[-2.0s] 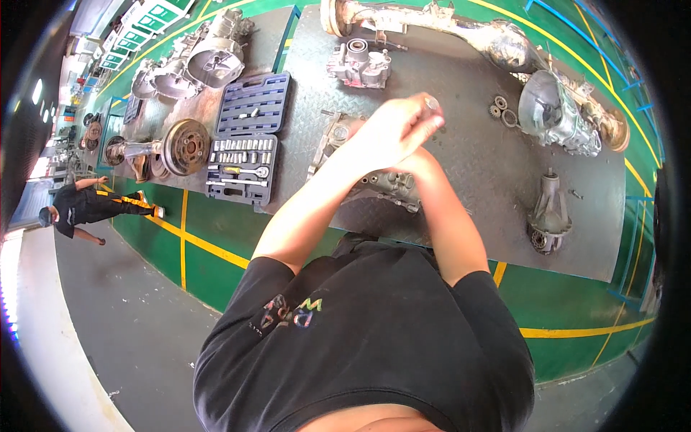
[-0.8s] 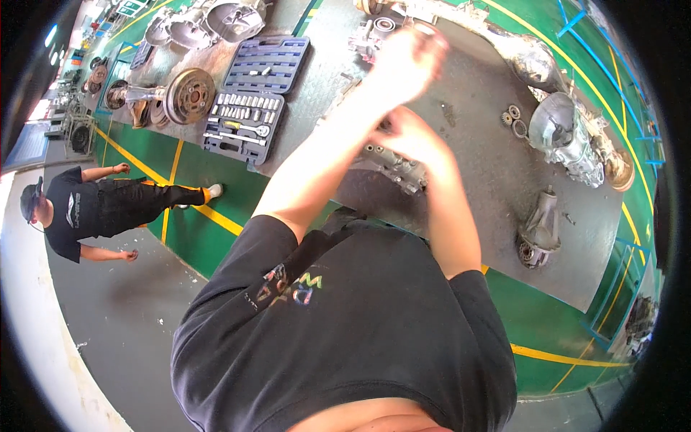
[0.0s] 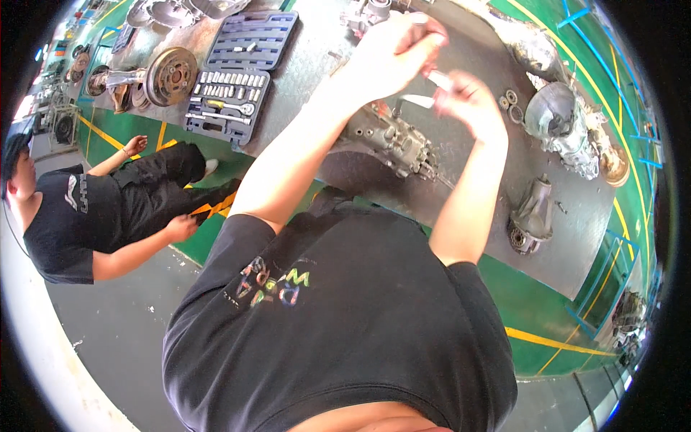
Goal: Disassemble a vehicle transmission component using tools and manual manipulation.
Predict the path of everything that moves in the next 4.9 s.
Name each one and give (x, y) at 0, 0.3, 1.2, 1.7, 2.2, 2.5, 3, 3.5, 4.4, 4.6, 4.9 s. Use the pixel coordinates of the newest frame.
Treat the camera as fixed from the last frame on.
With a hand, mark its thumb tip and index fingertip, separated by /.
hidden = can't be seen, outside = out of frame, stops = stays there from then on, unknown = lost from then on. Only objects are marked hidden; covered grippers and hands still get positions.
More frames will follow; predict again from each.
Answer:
chrome speed handle wrench: (441, 91) (430, 98) (430, 62) (402, 104) (448, 92) (437, 111) (411, 52) (268, 144) (271, 42) (423, 20) (414, 23)
left hand: (454, 45)/(452, 48) (457, 40)/(451, 44) (443, 43)/(439, 46) (457, 46)/(454, 43) (462, 62)/(463, 67) (467, 63)/(468, 68) (417, 54)/(415, 48) (240, 83)/(243, 68) (274, 26)/(286, 12) outside/(469, 5) (470, 9)/(423, 21)
right hand: (424, 89)/(417, 86) (420, 106)/(421, 97) (392, 69)/(394, 67) (398, 123)/(396, 114) (423, 104)/(423, 100) (411, 99)/(411, 97) (425, 121)/(425, 112) (398, 119)/(399, 114) (386, 99)/(387, 62) (359, 38)/(368, 7) outside

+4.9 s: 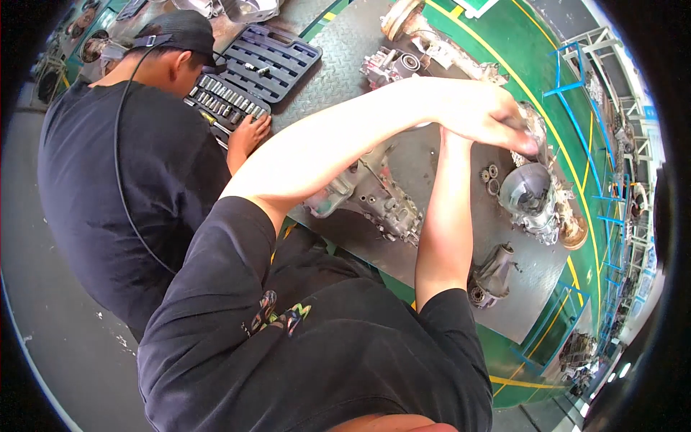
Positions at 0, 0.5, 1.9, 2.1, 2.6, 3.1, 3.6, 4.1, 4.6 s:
chrome speed handle wrench: (462, 121) (456, 117) (457, 121) (453, 108) (423, 124) (523, 222) (497, 304) (500, 293) (497, 325)
short chrome socket: hidden hidden (387, 121) (385, 120) (382, 109) (354, 88) (333, 75) (317, 65) (266, 73)
left hand: (534, 157)/(485, 140) (503, 111)/(480, 111) (480, 122)/(487, 107) (479, 139)/(492, 129) (461, 134)/(460, 120) (401, 111)/(399, 103) (375, 134)/(378, 133) (320, 79)/(316, 78) (265, 81)/(264, 71)
right hand: (469, 82)/(471, 76) (466, 102)/(461, 101) (477, 100)/(466, 103) (468, 92)/(462, 110) (381, 131)/(379, 132) (552, 225)/(532, 239) (523, 306)/(504, 316) (527, 291)/(507, 305) (526, 322)/(504, 336)

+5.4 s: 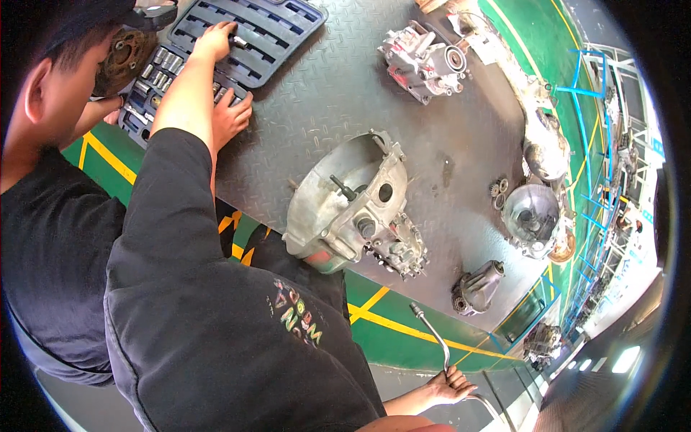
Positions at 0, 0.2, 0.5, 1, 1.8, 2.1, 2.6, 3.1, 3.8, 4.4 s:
chrome speed handle wrench: (455, 381) (455, 379) (463, 365) (449, 361) (452, 360) (461, 365) (479, 357) (485, 353) (524, 203) (515, 188)
short chrome socket: hidden hidden hidden (401, 138) (389, 126) (417, 201) (451, 364) (434, 325) hidden hidden
small chrome socket adapter: hidden hidden hidden hidden hidden hidden (474, 403) (463, 385) (439, 208) (431, 204)
left hand: (225, 39)/(237, 22) (224, 32)/(224, 28) (366, 39)/(371, 32) (394, 144)/(404, 136) (385, 137)/(389, 122) (412, 137)/(413, 125) (458, 375)/(475, 359) (447, 338)/(454, 324) (340, 224)/(338, 217) (344, 233)/(344, 228)
right hand: (479, 386)/(457, 391) (480, 385)/(459, 389) (485, 376)/(465, 376) (463, 368)/(448, 366) (466, 367)/(452, 365) (476, 373)/(460, 370) (490, 337)/(476, 344) (501, 345)/(483, 342) (548, 192)/(537, 204) (537, 173)/(527, 187)

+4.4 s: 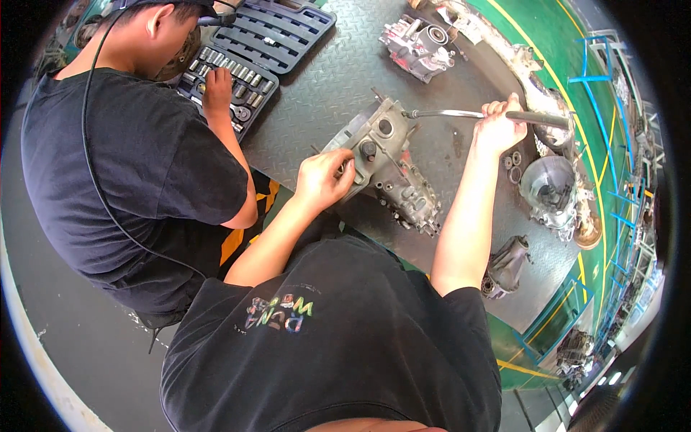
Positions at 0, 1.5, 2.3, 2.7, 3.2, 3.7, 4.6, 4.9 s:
chrome speed handle wrench: (498, 114) (499, 153) (539, 290) (539, 307) (539, 350) (537, 346) (533, 306) (519, 339)
short chrome socket: hidden hidden hidden (456, 293) (450, 327) (450, 330) (302, 60) (325, 62)
small chrome socket adapter: (411, 113) (417, 115) (442, 200) (471, 267) (465, 304) (467, 306) hidden hidden
left hand: (352, 163)/(351, 157) (398, 2)/(401, 6) (445, 218)/(461, 181) (470, 284)/(497, 257) (466, 315)/(488, 307) (473, 327)/(487, 300) (311, 64)/(307, 54) (291, 56)/(295, 48)
right hand: (514, 98)/(509, 111) (491, 147)/(491, 148) (565, 300)/(547, 306) (564, 320)/(545, 324) (554, 349)/(538, 340) (552, 345)/(537, 337) (555, 327)/(533, 321) (541, 355)/(520, 353)

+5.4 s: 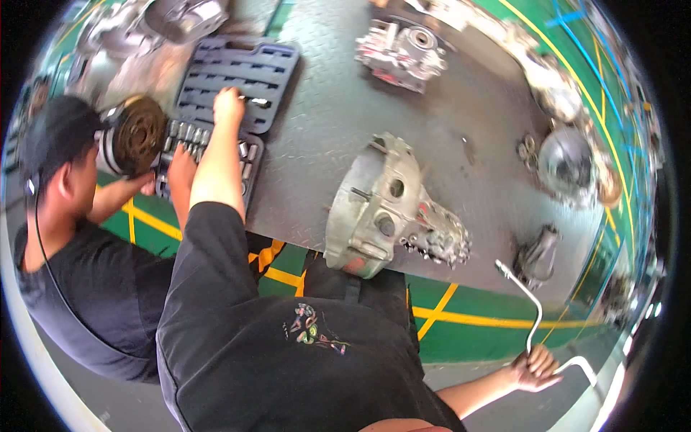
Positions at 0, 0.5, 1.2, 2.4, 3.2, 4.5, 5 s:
chrome speed handle wrench: (541, 365) (533, 353) (535, 353) (567, 394) (565, 363) (492, 202) (489, 173)
short chrome socket: (353, 112) (400, 111) (404, 142) (417, 154) (417, 154) hidden hidden
left hand: (240, 95)/(238, 93) (397, 119)/(396, 105) (397, 141)/(403, 134) (483, 346)/(478, 336) (258, 137)/(257, 130) (403, 144)/(408, 141) (404, 142)/(407, 139)
right hand: (563, 376)/(542, 378) (553, 365)/(534, 365) (550, 366)/(534, 363) (589, 395)/(575, 397) (595, 372)/(580, 370) (537, 215)/(503, 232) (530, 177)/(501, 206)

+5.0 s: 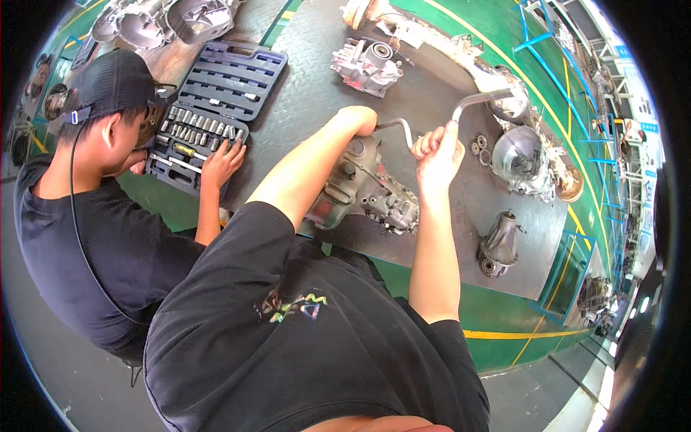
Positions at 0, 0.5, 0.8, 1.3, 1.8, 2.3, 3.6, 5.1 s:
chrome speed handle wrench: (433, 143) (417, 153) (427, 132) (424, 118) (413, 90) (411, 147) (424, 140) (424, 71)
left hand: (365, 131)/(368, 130) (364, 128)/(365, 127) (364, 126)/(364, 124) (363, 180)/(331, 151) (335, 175)/(324, 162) (332, 176)/(320, 169) (479, 100)/(479, 97) (470, 125)/(461, 112)
right hand: (456, 123)/(438, 150) (441, 133)/(417, 157) (444, 106)/(427, 136) (432, 91)/(430, 117) (411, 65)/(413, 91) (410, 120)/(411, 147) (406, 125)/(411, 145) (400, 64)/(399, 61)

